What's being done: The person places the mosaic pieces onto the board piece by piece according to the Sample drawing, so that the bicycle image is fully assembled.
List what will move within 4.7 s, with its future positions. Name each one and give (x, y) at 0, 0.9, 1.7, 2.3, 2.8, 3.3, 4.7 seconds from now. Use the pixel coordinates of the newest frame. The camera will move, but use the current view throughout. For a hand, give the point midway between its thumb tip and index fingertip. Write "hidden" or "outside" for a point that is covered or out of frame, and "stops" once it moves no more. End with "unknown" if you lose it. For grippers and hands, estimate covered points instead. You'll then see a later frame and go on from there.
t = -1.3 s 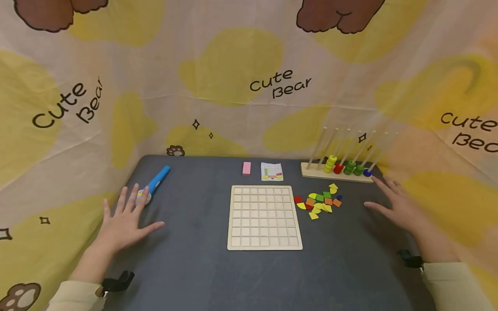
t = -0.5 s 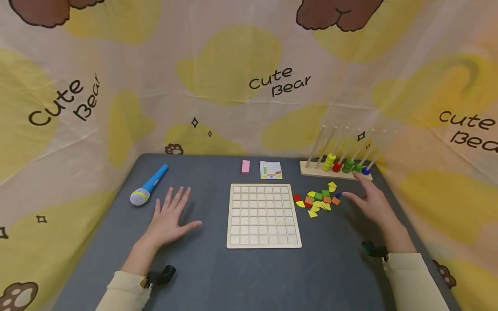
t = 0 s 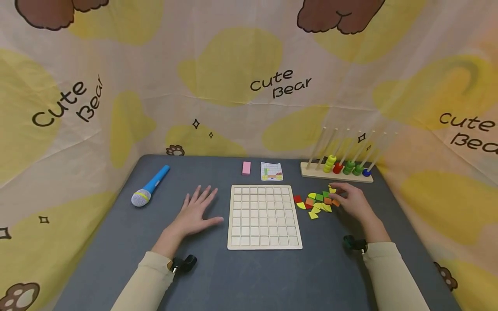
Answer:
green square mosaic piece: (325, 194) (326, 194) (322, 188) (310, 184) (292, 187) (274, 195) (245, 204)
left hand: (216, 205) (230, 212) unknown
right hand: (327, 191) (324, 193) (320, 189) (309, 184) (291, 188) (273, 195) (243, 201)

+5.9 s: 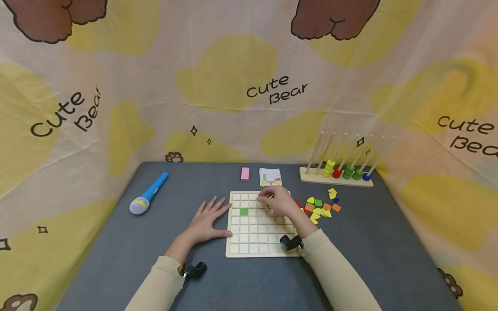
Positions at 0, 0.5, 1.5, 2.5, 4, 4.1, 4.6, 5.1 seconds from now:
green square mosaic piece: (318, 203) (318, 203) hidden (318, 202) (311, 193) (308, 193) (295, 194) (283, 196)
right hand: (255, 199) (272, 196) (304, 196) (317, 202) (311, 192) (309, 192) (294, 193) (281, 196)

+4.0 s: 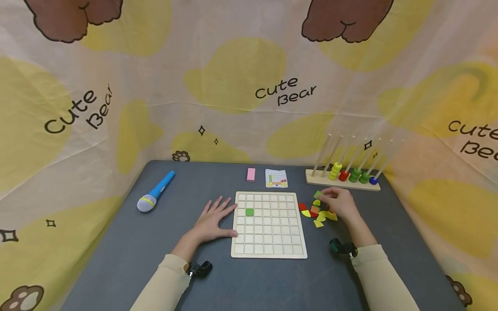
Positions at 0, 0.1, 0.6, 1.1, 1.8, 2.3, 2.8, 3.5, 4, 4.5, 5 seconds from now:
green square mosaic piece: (317, 195) (315, 195) (301, 196) (289, 198) (271, 204) (260, 210) (249, 216) (249, 220) stops
right hand: (317, 195) (315, 194) (300, 195) (287, 197) (269, 204) (257, 210) (247, 215) (246, 219) (252, 213) (271, 208) (292, 200)

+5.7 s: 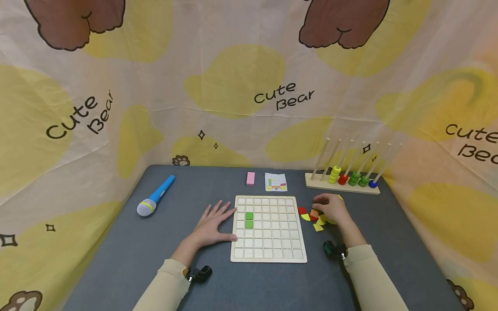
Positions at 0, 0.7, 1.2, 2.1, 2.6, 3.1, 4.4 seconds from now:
yellow quarter-circle mosaic piece: hidden (316, 206) (311, 200) (284, 201) (270, 205) (258, 215) (257, 217)
right hand: (311, 203) (315, 207) (308, 200) (281, 203) (266, 209) (255, 213) (260, 212)

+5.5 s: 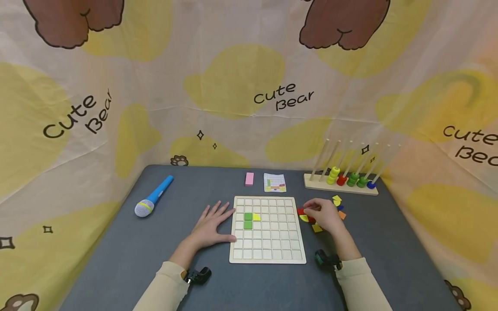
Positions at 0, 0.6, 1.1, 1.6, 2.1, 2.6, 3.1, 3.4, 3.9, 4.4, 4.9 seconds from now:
green square mosaic piece: hidden (316, 215) (315, 213) (314, 206) (301, 204) (284, 212) (270, 218) (261, 224) (250, 230) (248, 233) (248, 233)
right hand: (302, 209) (313, 213) (312, 214) (314, 209) (300, 204) (284, 212) (270, 218) (261, 222) (249, 228) (246, 232) (246, 232)

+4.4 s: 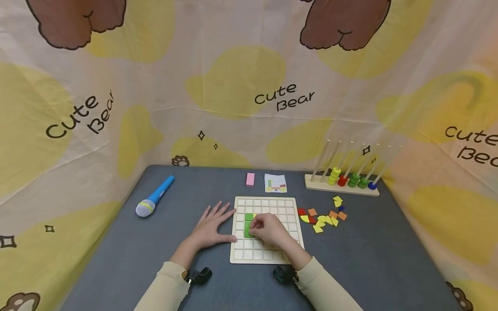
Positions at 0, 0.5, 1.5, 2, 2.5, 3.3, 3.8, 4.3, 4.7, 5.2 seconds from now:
yellow quarter-circle mosaic piece: (305, 219) (305, 219) (305, 219) (305, 219) (304, 217) (303, 217) (299, 211) (284, 212) (274, 213) (257, 223)
right hand: (246, 232) (246, 232) (283, 215) (299, 218) (303, 219) (302, 220) (294, 211) (279, 214) (269, 215) (253, 227)

